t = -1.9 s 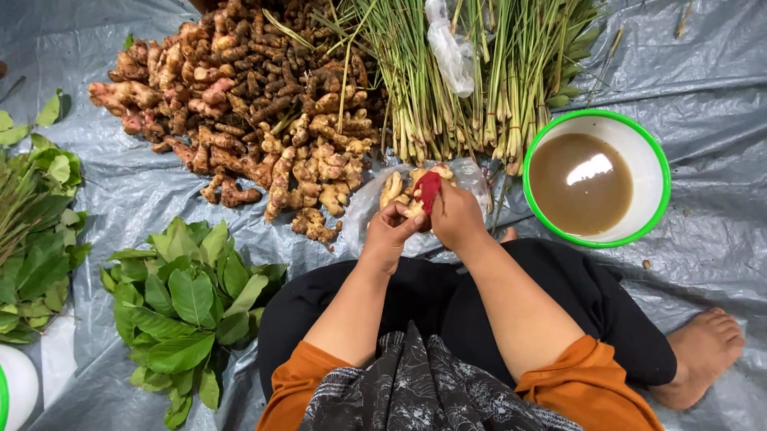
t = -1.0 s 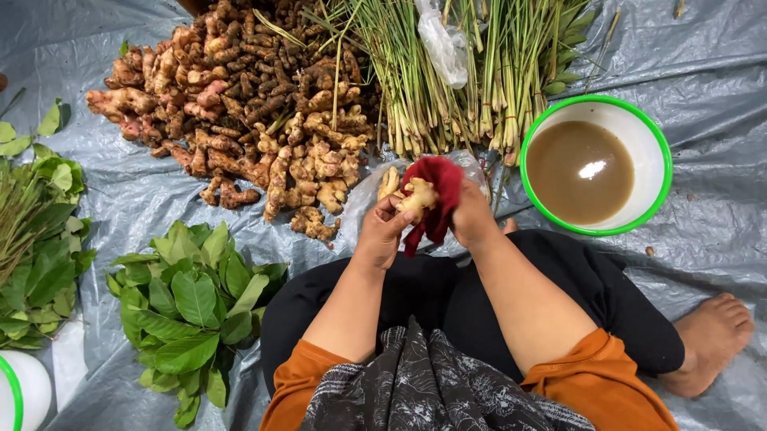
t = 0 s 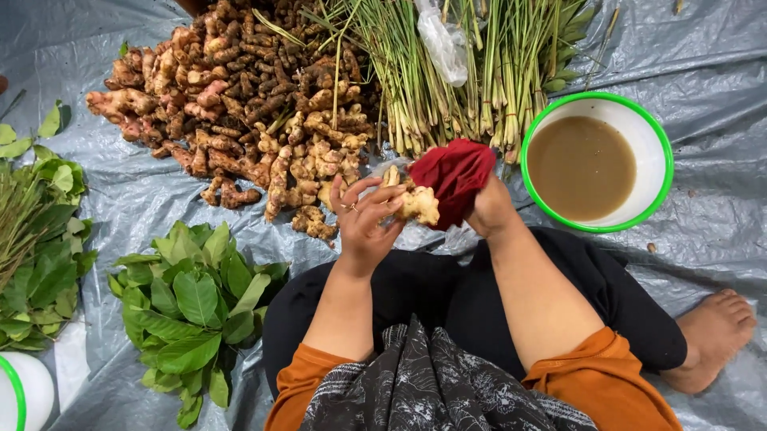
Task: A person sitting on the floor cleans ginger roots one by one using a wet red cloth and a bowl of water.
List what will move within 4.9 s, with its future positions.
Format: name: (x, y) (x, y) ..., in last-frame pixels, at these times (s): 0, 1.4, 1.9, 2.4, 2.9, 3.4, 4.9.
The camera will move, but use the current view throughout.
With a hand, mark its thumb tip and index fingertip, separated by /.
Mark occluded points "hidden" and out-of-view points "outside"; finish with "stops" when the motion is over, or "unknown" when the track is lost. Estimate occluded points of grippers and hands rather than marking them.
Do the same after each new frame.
red cloth: (453, 177) (428, 190) (443, 184) (424, 203) (456, 172) (436, 191) (432, 212)
small pale ginger root: (416, 204) (398, 188) (401, 189) (405, 210) (412, 197) (416, 207) (413, 216)
left hand: (410, 203)/(405, 204) (389, 195)/(384, 182) (403, 202)/(389, 182) (431, 221)/(409, 194) (416, 217)/(399, 198) (424, 227)/(410, 205) (420, 213)/(401, 226)
right hand: (441, 183)/(429, 164) (441, 179)/(423, 196) (430, 194)/(429, 177) (414, 207)/(422, 200) (457, 185)/(457, 172) (449, 181)/(444, 212) (426, 216)/(420, 189)

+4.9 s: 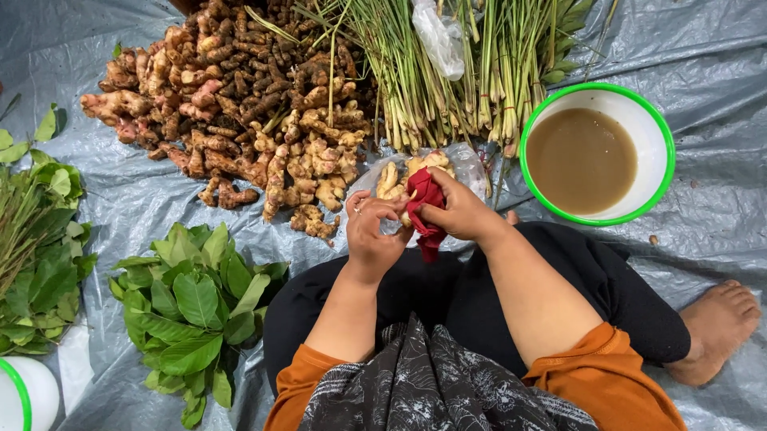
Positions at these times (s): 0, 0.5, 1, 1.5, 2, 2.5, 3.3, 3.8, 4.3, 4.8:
red cloth: (427, 208) (436, 226) (421, 205) (424, 196) (433, 208) (402, 185) (400, 164) (418, 197) (435, 170) (419, 197)
small pale ginger root: (407, 213) (408, 219) (394, 206) (400, 208) (411, 217) (386, 199) (391, 200) (404, 196) (397, 186) (403, 198)
left hand: (414, 210)/(395, 223) (411, 222)/(389, 226) (405, 217)/(377, 204) (411, 220)/(385, 203) (413, 229)/(393, 204) (398, 208)/(378, 190) (379, 192)/(379, 186) (413, 205)/(401, 197) (392, 195)/(380, 195) (403, 208)/(384, 202)
right hand: (421, 213)/(414, 186) (439, 227)/(413, 201) (409, 227)/(404, 195) (415, 220)/(411, 201) (422, 212)/(422, 208) (406, 206)/(391, 176) (418, 202)/(394, 185) (420, 183)/(413, 172) (461, 161)/(442, 162) (431, 167)/(417, 178)

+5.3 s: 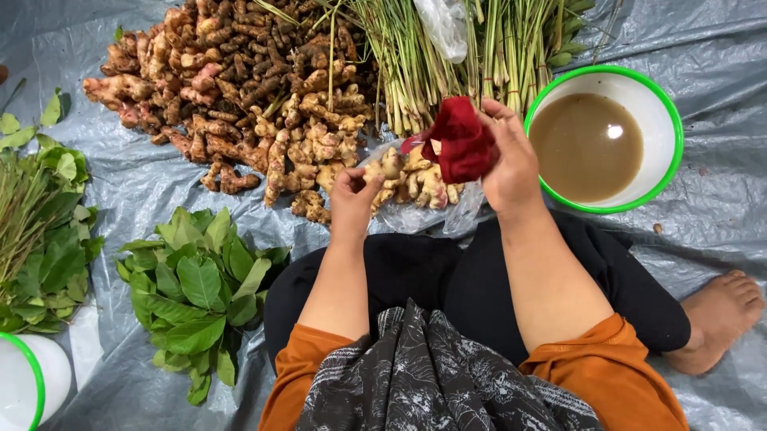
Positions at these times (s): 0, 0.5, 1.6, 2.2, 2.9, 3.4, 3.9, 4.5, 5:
red cloth: (461, 141) (447, 164) (391, 180) (385, 176) (414, 170) (426, 180) (435, 166) stops
small pale ginger root: (383, 165) (390, 177) hidden hidden (364, 191) stops
left hand: (383, 176)/(367, 174) (393, 181)/(396, 181) (365, 189)/(350, 182) (366, 178)/(357, 173) (381, 191)/(382, 188) (359, 184)/(358, 178) (263, 181)/(263, 176) (280, 173)/(280, 179) (331, 182)/(324, 201)
right hand: (501, 120)/(487, 104) (462, 135)/(471, 116) (432, 157)/(435, 154) (421, 167)/(431, 155) (410, 176)/(408, 155) (411, 177)/(418, 152) (417, 164)/(420, 151) (414, 143)/(415, 147) (431, 135)/(427, 152)

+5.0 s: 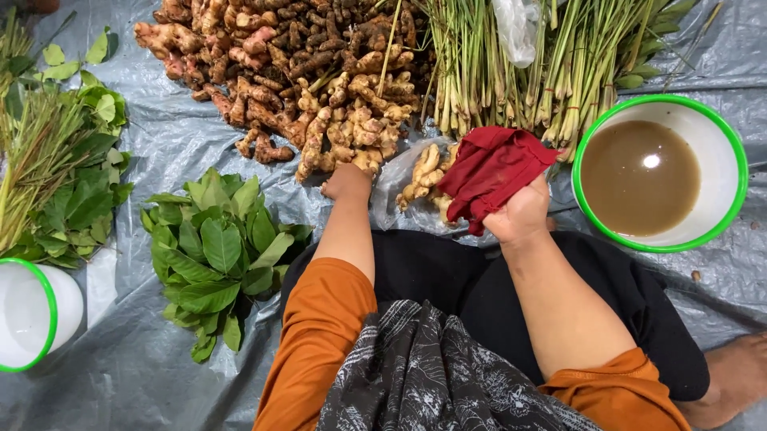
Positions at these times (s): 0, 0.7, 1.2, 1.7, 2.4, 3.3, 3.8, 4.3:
red cloth: (494, 170) (554, 234) (544, 170) (458, 171) (439, 181) (519, 161) (495, 168) (452, 166)
large knobby ginger root: (366, 160) (366, 159) (445, 175) (471, 196) (463, 181) (512, 155) (504, 171) (488, 184)
left hand: (367, 166)/(356, 184) (359, 157)/(351, 163) (426, 168)/(413, 160) (464, 202)/(454, 188) (460, 201)/(452, 189) (469, 197)/(460, 177) (463, 199)/(452, 175) (457, 193)/(451, 180)
right hand: (503, 138)/(493, 155) (591, 201)/(569, 227) (606, 159)/(568, 134) (465, 164)/(467, 172) (445, 179)/(448, 169) (558, 121)/(529, 130) (504, 134)/(499, 157) (468, 170)/(469, 174)

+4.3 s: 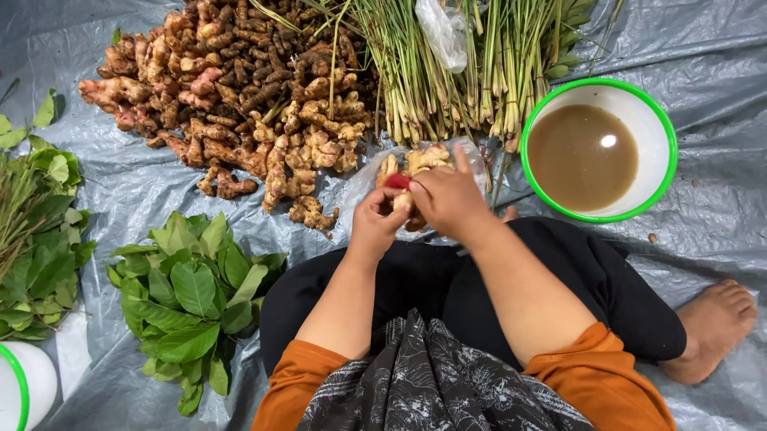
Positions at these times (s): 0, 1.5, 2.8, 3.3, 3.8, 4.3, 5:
red cloth: (399, 182) (435, 162) (431, 158) (448, 150) (417, 193) (466, 148) (455, 174)
large knobby ginger root: (409, 206) (422, 189) (413, 196) (420, 192) (411, 207) (424, 190) (348, 223)
left hand: (411, 206)/(404, 194) (434, 214)/(415, 184) (419, 210)/(403, 201) (424, 212)/(407, 202) (424, 213)/(406, 211) (423, 211)/(402, 182) (351, 223)/(375, 152)
right hand: (414, 184)/(418, 186) (451, 142)/(440, 160) (439, 176)/(436, 149) (463, 130)/(461, 124) (416, 197)/(418, 195) (491, 132)/(481, 121) (488, 148)/(464, 128)

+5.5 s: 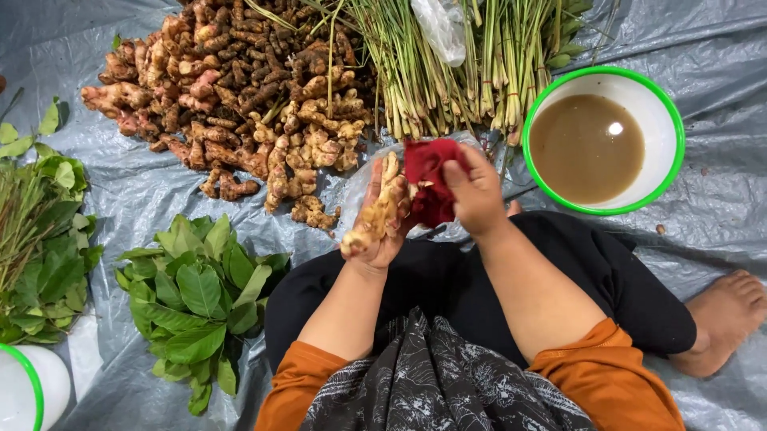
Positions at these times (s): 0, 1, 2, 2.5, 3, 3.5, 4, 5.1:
red cloth: (433, 180) (422, 170) (424, 173) (394, 206) (399, 200) (438, 176) (394, 190) (424, 203)
large knobby ginger root: (378, 215) (396, 189) (412, 215) (405, 235) (392, 216) (413, 197) (393, 214) (407, 239)
left hand: (381, 209)/(381, 157) (396, 196)/(382, 177) (421, 224)/(412, 203) (413, 236)/(408, 207) (415, 224)/(412, 222) (421, 225)/(411, 212) (420, 216)/(409, 215) (407, 250)/(380, 160)
right hand: (446, 162)/(435, 153) (411, 175)/(422, 174) (424, 163)/(420, 159) (403, 218)/(391, 205) (392, 210)/(396, 188) (452, 150)/(447, 139) (392, 197)/(389, 183) (428, 210)/(409, 207)

